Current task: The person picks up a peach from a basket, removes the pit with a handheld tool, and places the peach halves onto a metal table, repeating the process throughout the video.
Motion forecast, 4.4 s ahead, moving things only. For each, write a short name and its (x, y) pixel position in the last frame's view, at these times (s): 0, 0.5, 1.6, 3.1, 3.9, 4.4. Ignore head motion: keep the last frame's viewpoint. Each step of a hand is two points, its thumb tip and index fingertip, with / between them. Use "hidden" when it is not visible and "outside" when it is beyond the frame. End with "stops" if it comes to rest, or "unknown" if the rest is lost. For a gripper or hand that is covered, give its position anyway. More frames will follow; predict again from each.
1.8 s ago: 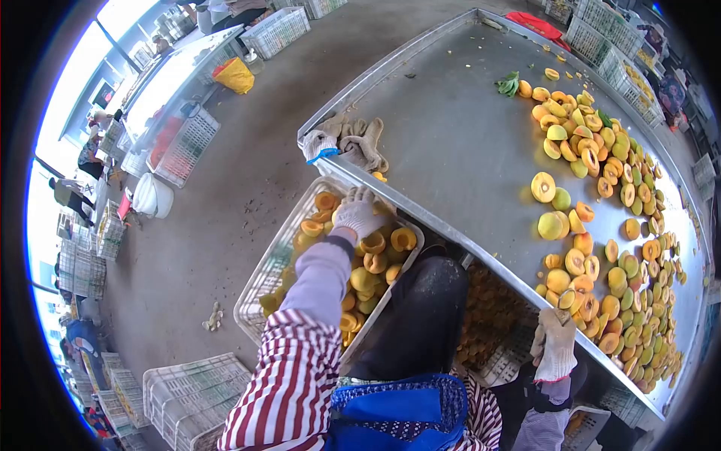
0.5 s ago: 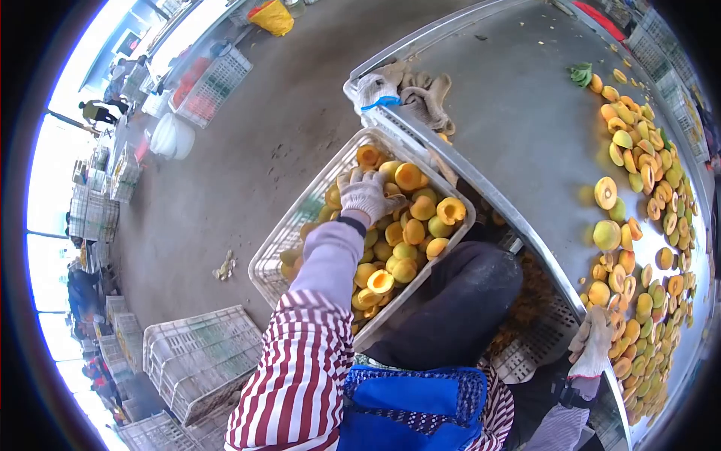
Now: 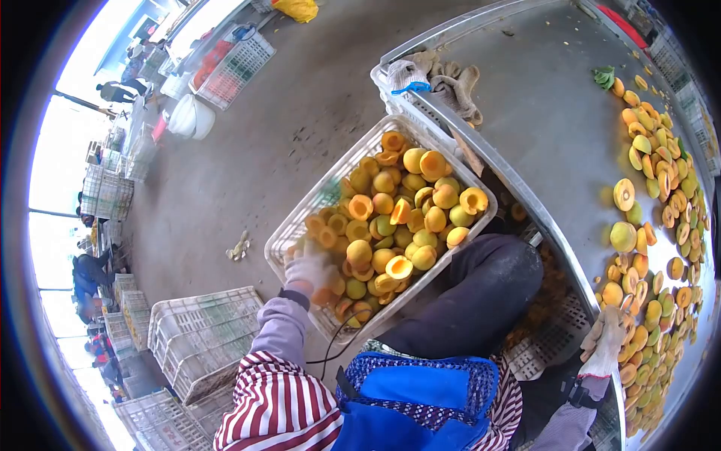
left hand: (334, 267)/(324, 259) (393, 291)/(392, 280) (338, 262)/(336, 253) (463, 182)/(454, 155) (443, 246)/(449, 222) (367, 222)/(343, 210)

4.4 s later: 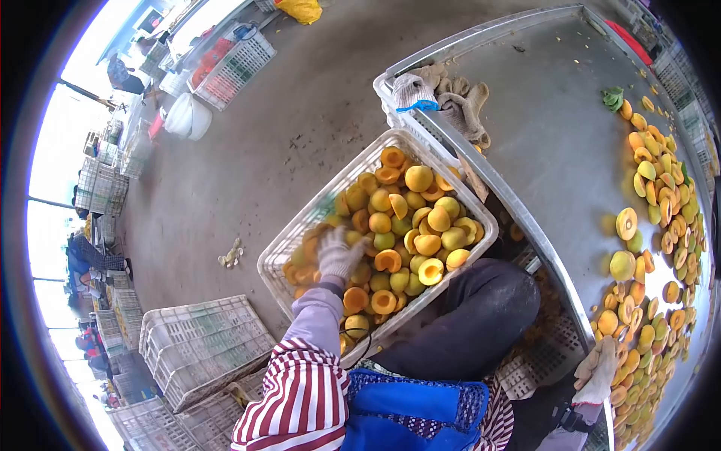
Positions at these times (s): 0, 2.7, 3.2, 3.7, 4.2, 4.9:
metal loop pitting tool: hidden hidden (544, 404) (574, 396) (580, 406) (589, 444)
yellow peach half: hidden hidden hidden hidden (640, 326) (609, 441)

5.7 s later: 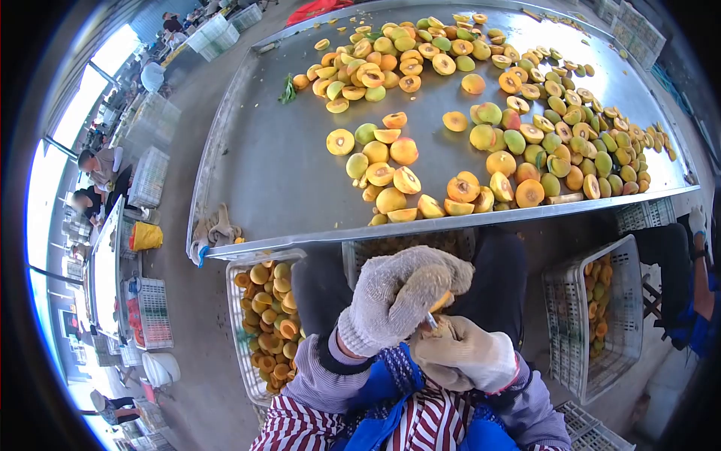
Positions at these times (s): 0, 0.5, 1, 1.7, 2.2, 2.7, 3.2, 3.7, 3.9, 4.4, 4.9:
metal loop pitting tool: (434, 325) (390, 322) (416, 291) (447, 261) (418, 284) (431, 299) (437, 321) (445, 327) (442, 313) (423, 295) (444, 271)
yellow peach half: (440, 300) (355, 279) hidden hidden hidden hidden hidden hidden hidden hidden hidden
yellow peach half: (402, 214) (402, 214) (403, 210) (414, 255) (408, 267) (418, 265) (439, 280) (459, 294) (438, 267) hidden hidden
yellow peach half: (391, 201) (391, 201) (391, 201) (391, 201) (391, 201) (391, 201) (391, 201) (391, 201) (391, 201) (400, 195) (412, 220)
left hand: (438, 274)/(449, 275) (327, 237)/(357, 245) (402, 210)/(397, 201) (402, 244)/(422, 215) (374, 235)/(419, 231) (399, 268)/(420, 229) (455, 279)/(458, 261) (454, 287)/(470, 275) (433, 234)/(456, 245) (393, 213)/(389, 196) (405, 216)/(418, 204)
right hand: (415, 345)/(418, 357) (397, 358)/(401, 369) (406, 322)/(413, 327) (423, 283)/(424, 283) (405, 308)/(424, 296) (406, 319)/(412, 320) (414, 340)/(424, 355) (439, 348)/(433, 359) (443, 341)/(444, 354) (416, 318)/(423, 315) (426, 292)/(435, 289)

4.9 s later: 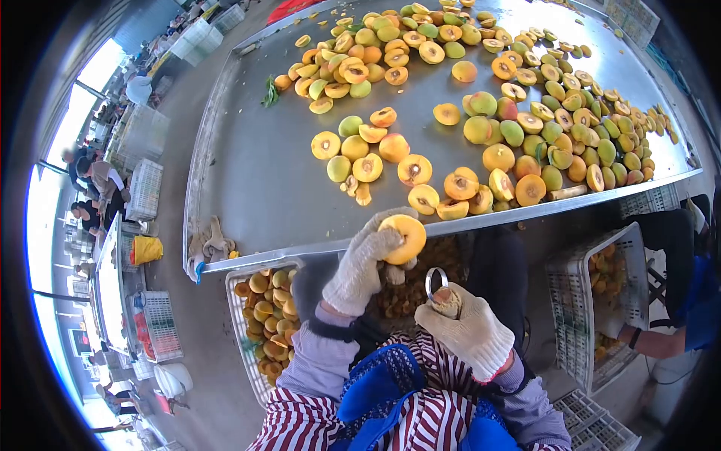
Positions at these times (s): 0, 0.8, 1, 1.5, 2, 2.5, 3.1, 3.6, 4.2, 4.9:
metal loop pitting tool: (439, 289) (442, 316) (451, 323) (459, 327) (450, 320) (435, 331) (481, 290) (479, 277) (424, 316) (422, 320)
yellow peach half: (402, 238) (448, 294) (470, 299) (489, 314) (469, 308) (454, 315) (476, 313) (444, 352) (384, 287) (407, 317)
left hand: (394, 233)/(409, 215) (433, 272)/(453, 255) (449, 286)/(456, 255) (473, 282)/(471, 263) (441, 282)/(448, 237) (439, 283)/(454, 260) (457, 317)/(473, 282) (442, 340)/(449, 312) (342, 275)/(377, 245) (375, 300)/(395, 268)
right hand: (420, 313)/(431, 306) (416, 333)/(424, 325) (432, 343)/(434, 351) (447, 353)/(450, 366) (433, 341)/(440, 331) (423, 342)/(443, 326) (464, 316)/(471, 303) (455, 301)/(466, 286) (408, 346)/(416, 327) (405, 349)/(423, 325)

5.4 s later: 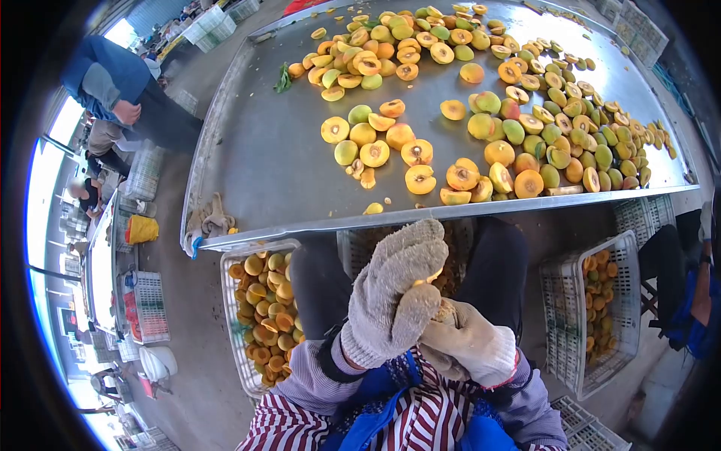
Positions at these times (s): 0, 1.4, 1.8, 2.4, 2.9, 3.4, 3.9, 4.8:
metal loop pitting tool: (444, 312) (454, 247) (454, 230) (455, 227) (460, 245) (418, 284) (392, 295) (403, 308)
orange peach half: (392, 108) (392, 108) (392, 108) (409, 115) (358, 121) (278, 233) (337, 242) (405, 283)
left hand: (429, 292)/(436, 255) (329, 182)/(319, 155) (377, 114)/(360, 103) (413, 115)/(408, 94) (354, 124)/(361, 114) (239, 247)/(263, 221) (303, 248)/(316, 221) (372, 274)/(398, 241)
right hand: (413, 321)/(420, 335) (459, 267)/(459, 282) (461, 244)/(457, 258) (460, 240)/(457, 261) (467, 253)/(459, 272) (412, 304)/(410, 299) (381, 328)/(381, 310) (379, 332)/(387, 314)

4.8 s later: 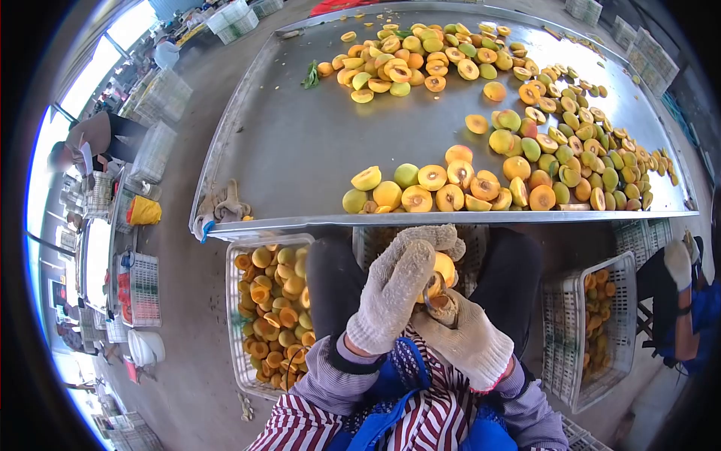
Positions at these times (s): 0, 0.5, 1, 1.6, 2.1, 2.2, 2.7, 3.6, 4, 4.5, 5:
metal loop pitting tool: (436, 298) (471, 280) (467, 281) (438, 296) (436, 301) (444, 306) (447, 315) (452, 342) (480, 302) (419, 288) (394, 286)
orange peach half: (439, 274) (417, 275) (435, 283) (420, 278) (431, 278) (437, 280) (465, 285) (470, 327) (414, 279) (270, 307) hidden
left hand: (424, 256)/(443, 231) (430, 281)/(431, 249) (446, 287)/(443, 253) (394, 259)/(416, 236) (415, 282)/(422, 243) (430, 293)/(432, 249) (467, 265)/(483, 261) (468, 310)/(488, 309) (391, 235)/(429, 248) (273, 309)/(276, 306) (309, 329)/(303, 316)
right hand: (414, 320)/(419, 304) (436, 295)/(450, 280) (436, 296)/(456, 275) (418, 315)/(433, 301) (414, 321)/(428, 304) (416, 320)/(425, 305) (414, 331)/(420, 337) (445, 372)/(432, 368) (470, 346)/(470, 351) (411, 313)/(418, 321) (385, 312)/(393, 322)

